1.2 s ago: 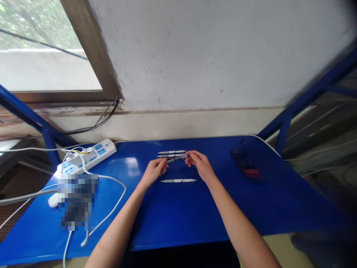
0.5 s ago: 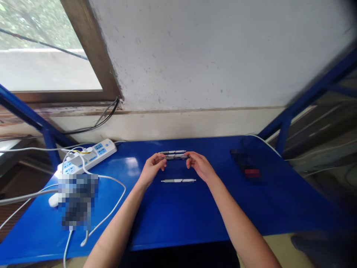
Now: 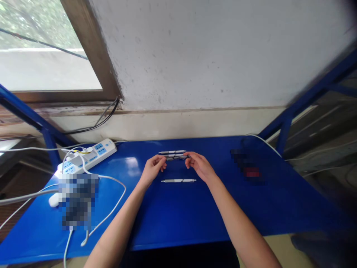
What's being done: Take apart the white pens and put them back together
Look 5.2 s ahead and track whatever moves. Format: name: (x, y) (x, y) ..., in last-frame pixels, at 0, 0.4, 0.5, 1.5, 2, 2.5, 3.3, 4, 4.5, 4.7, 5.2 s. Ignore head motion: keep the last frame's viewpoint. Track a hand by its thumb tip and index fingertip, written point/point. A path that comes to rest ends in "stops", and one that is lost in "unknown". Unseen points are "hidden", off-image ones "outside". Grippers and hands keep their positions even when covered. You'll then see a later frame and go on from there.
dark translucent pen: (176, 158) (177, 156) (178, 156) (177, 158) (180, 172) (179, 177) stops
left hand: (167, 158)/(167, 160) (167, 160)/(167, 156) (166, 159)/(166, 155) (169, 162)/(168, 160) (176, 174)/(175, 175) (174, 170)/(176, 173) (164, 163)/(168, 162) (170, 163)/(170, 162) (169, 161)/(170, 164) (168, 161)/(168, 157) (169, 162)/(170, 163)
right hand: (190, 153)/(185, 155) (193, 152)/(186, 153) (195, 150)/(186, 152) (193, 152)/(185, 153) (188, 155)/(185, 157) (185, 162)/(181, 158) (185, 158)/(185, 159) (188, 154)/(188, 157) stops

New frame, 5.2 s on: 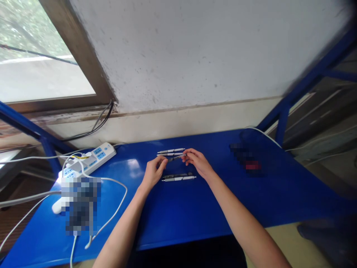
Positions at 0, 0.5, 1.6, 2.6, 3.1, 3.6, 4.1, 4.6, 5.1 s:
dark translucent pen: (174, 158) (174, 158) (165, 158) (159, 155) (158, 155) (157, 155) (156, 155) (158, 154) (160, 155)
translucent pen barrel: hidden hidden (182, 155) (185, 149) (187, 149) (186, 149) (186, 149) (190, 151) (190, 153)
left hand: (167, 161)/(168, 162) (167, 160)/(167, 165) (160, 157)/(161, 160) (153, 153)/(156, 154) (159, 156)/(160, 152) (159, 158)/(160, 152) (160, 157)/(158, 153) (159, 157)/(159, 153) (156, 154)/(160, 155)

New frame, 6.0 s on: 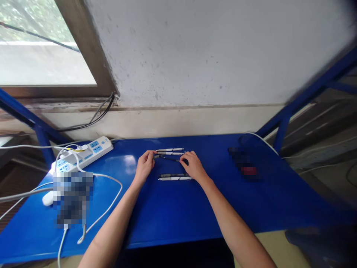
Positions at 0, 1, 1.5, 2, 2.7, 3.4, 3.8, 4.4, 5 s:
dark translucent pen: (159, 153) (159, 151) (159, 152) (162, 153) (169, 158) (163, 152) (170, 154) (171, 157) (173, 159)
thin dark pen refill: (171, 159) (174, 152) (174, 151) (174, 153) hidden hidden hidden hidden hidden
translucent pen barrel: hidden hidden hidden hidden hidden (187, 149) (181, 154) hidden hidden
left hand: (154, 151)/(158, 153) (158, 154)/(159, 151) (156, 153)/(157, 151) (157, 153)/(158, 151) (166, 158)/(166, 160) (159, 154)/(159, 154) (160, 154)/(160, 155) (161, 155)/(162, 165) (165, 158)/(164, 161)
right hand: (181, 159)/(180, 162) (183, 155)/(182, 158) (184, 154)/(183, 157) (185, 154)/(184, 155) (181, 155)/(183, 163) (191, 151)/(188, 154) (186, 153)/(182, 156) (185, 153)/(180, 153) (183, 153)/(184, 166)

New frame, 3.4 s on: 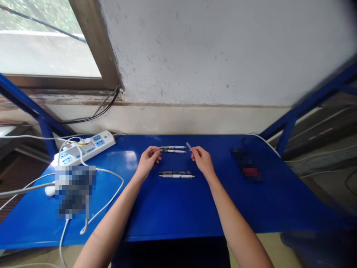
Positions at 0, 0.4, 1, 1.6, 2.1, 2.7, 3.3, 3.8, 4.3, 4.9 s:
dark translucent pen: (166, 149) (172, 151) (173, 154) (176, 157) (176, 154) (177, 155) (176, 155) (177, 154) (175, 151) (177, 150)
translucent pen barrel: (190, 147) (183, 152) hidden hidden hidden hidden hidden hidden hidden hidden
left hand: (162, 151)/(161, 151) (163, 151)/(163, 152) (164, 151)/(164, 162) (168, 155)/(166, 158) (163, 150)/(166, 160) (170, 158)/(169, 157) (166, 153)/(168, 162) (167, 155)/(168, 161) (165, 153)/(165, 152) (165, 153)/(164, 152)
right hand: (193, 149)/(190, 152) (188, 151)/(184, 154) (188, 151)/(183, 150) (186, 150)/(186, 164) (189, 149)/(189, 162) (190, 149)/(189, 161) (189, 149)/(189, 162) (189, 149)/(189, 160) (189, 150)/(184, 149) (196, 146)/(187, 147)

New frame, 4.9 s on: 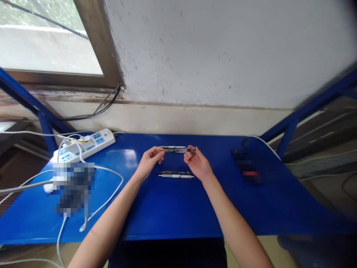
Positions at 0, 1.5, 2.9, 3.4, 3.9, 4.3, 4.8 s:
dark translucent pen: (177, 150) (177, 170) stops
left hand: (165, 152)/(165, 152) (170, 163)/(172, 164) (165, 157)/(167, 154) (165, 157)/(167, 155) (165, 157)/(167, 154) (167, 157)/(170, 155) (165, 154)/(165, 160)
right hand: (196, 146)/(187, 148) (185, 156)/(180, 153) outside unknown

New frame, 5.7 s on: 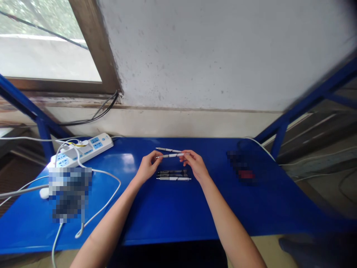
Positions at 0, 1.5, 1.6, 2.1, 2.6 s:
white pen: (172, 156) (184, 153) (185, 151) (187, 149) (189, 151)
left hand: (163, 157)/(164, 158) (155, 151)/(155, 152) (155, 151)/(154, 152) (156, 151)/(156, 152) (158, 154)/(159, 150)
right hand: (184, 154)/(182, 153) (190, 152)/(190, 153) (191, 153)/(191, 152) (190, 153)/(188, 150) (190, 150)/(186, 152)

